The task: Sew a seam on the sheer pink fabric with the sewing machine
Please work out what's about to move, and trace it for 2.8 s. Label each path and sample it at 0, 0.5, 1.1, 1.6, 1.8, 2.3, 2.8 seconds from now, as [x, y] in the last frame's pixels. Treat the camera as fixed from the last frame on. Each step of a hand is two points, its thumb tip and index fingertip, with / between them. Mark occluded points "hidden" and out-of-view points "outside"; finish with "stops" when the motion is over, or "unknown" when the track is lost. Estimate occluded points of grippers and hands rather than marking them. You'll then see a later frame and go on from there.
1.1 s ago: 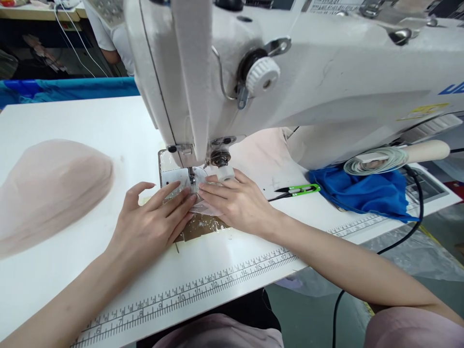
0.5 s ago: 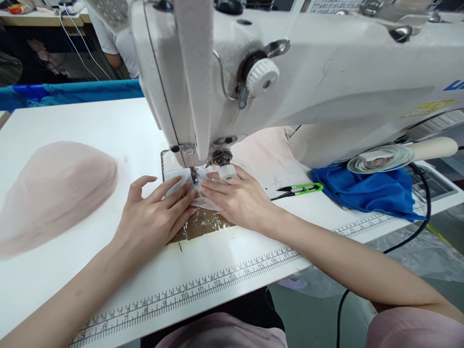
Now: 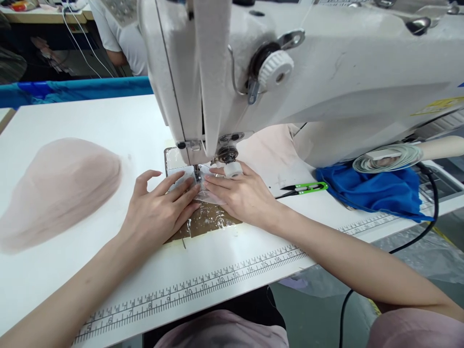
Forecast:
left hand: [195, 199]/[201, 186] [195, 204]/[200, 187] [164, 185]/[164, 169] [193, 200]/[203, 188] [197, 199]/[202, 186] [204, 208]/[205, 185] [204, 207]/[203, 184]
right hand: [213, 189]/[205, 184] [202, 207]/[207, 178] [239, 181]/[214, 182] [215, 207]/[199, 206] [218, 200]/[204, 204] [223, 189]/[208, 183] [222, 189]/[207, 181]

